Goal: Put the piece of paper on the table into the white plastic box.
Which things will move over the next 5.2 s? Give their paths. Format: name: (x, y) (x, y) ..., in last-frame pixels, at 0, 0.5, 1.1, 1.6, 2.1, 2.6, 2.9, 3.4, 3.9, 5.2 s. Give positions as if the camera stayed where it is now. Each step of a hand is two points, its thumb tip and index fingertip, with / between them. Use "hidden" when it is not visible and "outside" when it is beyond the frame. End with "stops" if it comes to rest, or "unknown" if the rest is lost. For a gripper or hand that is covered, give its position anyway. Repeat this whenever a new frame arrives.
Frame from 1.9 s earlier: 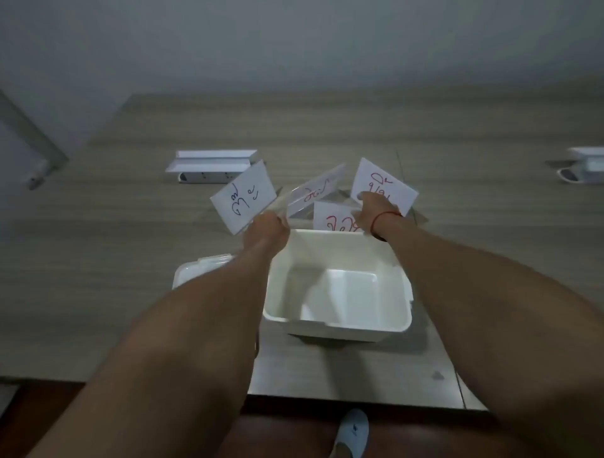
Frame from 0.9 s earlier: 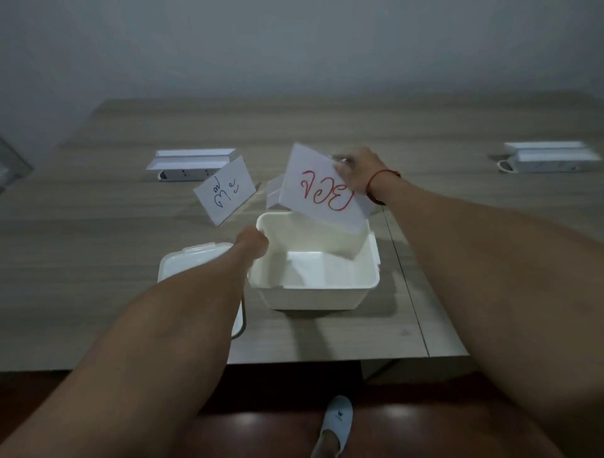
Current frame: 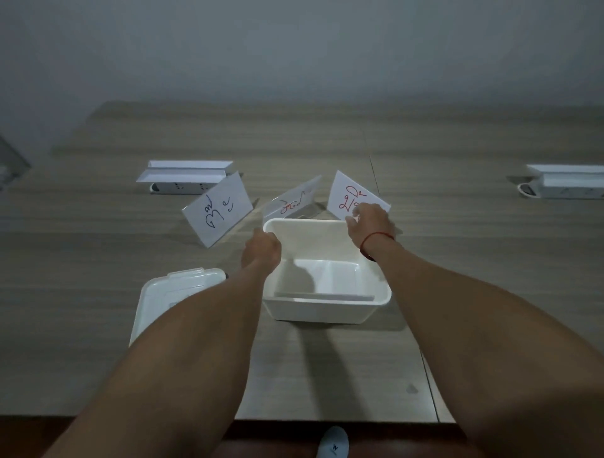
paper card with red writing: (356, 198) (350, 199) (346, 174) (326, 267) (321, 287) (321, 287) (321, 287) (321, 287) hidden hidden
paper card with red writing: (293, 200) (293, 200) (293, 200) (293, 200) (293, 200) (301, 194) (295, 180) (321, 169) (329, 275) (317, 260)
paper card with black writing: (217, 210) (217, 210) (217, 210) (217, 210) (217, 210) (217, 210) (217, 210) (217, 210) (217, 210) (237, 205)
left hand: (265, 234)/(262, 238) (272, 214)/(264, 229) (267, 231)/(264, 233) (263, 232)/(264, 235) (266, 205)/(258, 207) (286, 196)/(288, 192) (279, 177)/(281, 178) (301, 153)/(301, 156) (307, 270)/(307, 281) (218, 210)/(216, 200)
right hand: (351, 215)/(356, 213) (367, 202)/(369, 200) (378, 159)/(376, 161) (351, 244)/(341, 247) (330, 220)/(331, 216) (326, 234)/(334, 219) (330, 235)/(339, 221) (371, 244)/(381, 227) (375, 247)/(380, 233) (279, 224)/(294, 214)

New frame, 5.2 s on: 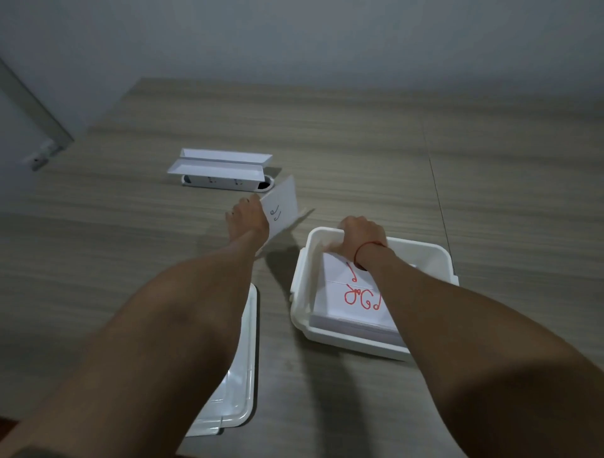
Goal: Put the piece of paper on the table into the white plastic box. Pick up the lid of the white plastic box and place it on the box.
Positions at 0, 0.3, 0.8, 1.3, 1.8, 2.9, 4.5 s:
white plastic box: (363, 295) (370, 296) (374, 305) (372, 301) (374, 305) (373, 310) (373, 310)
white plastic lid with handle: (229, 378) (229, 378) (229, 378) (229, 378) (229, 378) (186, 384) (399, 269)
paper card with black writing: (276, 212) (291, 180) (386, 235) (384, 304) (374, 321) stops
left hand: (254, 217)/(253, 206) (264, 162)/(263, 165) (374, 197)/(355, 199) (381, 273)/(368, 274) (371, 267)/(352, 274) (172, 346)/(153, 354) (310, 181)/(295, 190)
right hand: (324, 244)/(342, 231) (368, 248)/(384, 227) (445, 293)/(454, 276) (449, 305)/(456, 286) (445, 292)/(450, 274) (237, 343)/(258, 338) (452, 242)/(450, 225)

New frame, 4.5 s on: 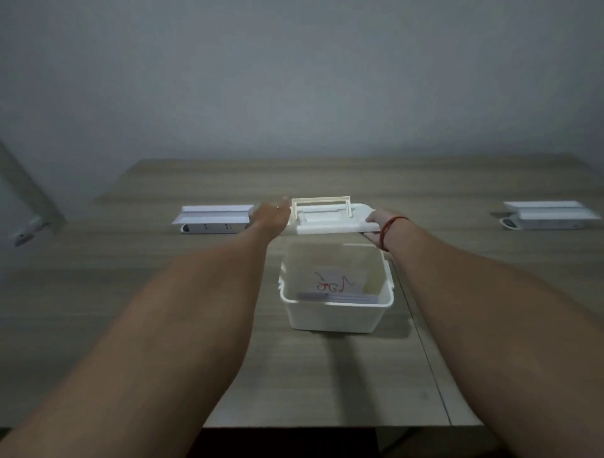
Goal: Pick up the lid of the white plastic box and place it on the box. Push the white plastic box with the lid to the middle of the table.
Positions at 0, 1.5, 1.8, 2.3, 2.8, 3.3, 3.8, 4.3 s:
white plastic box: (336, 287) (337, 302) (336, 302) stops
white plastic lid with handle: (328, 218) (337, 270) (335, 271) stops
left hand: (286, 201)/(277, 211) (290, 263)/(282, 272) (288, 265)/(276, 272) (291, 261)/(266, 272) (284, 262)/(278, 269) (284, 262)/(276, 254) (302, 245)/(277, 261) (306, 262)/(274, 254)
right hand: (366, 225)/(368, 220) (381, 266)/(390, 272) (379, 268)/(389, 274) (364, 262)/(373, 276) (372, 262)/(386, 268) (377, 263)/(385, 265) (362, 241)/(378, 263) (358, 263)/(382, 265)

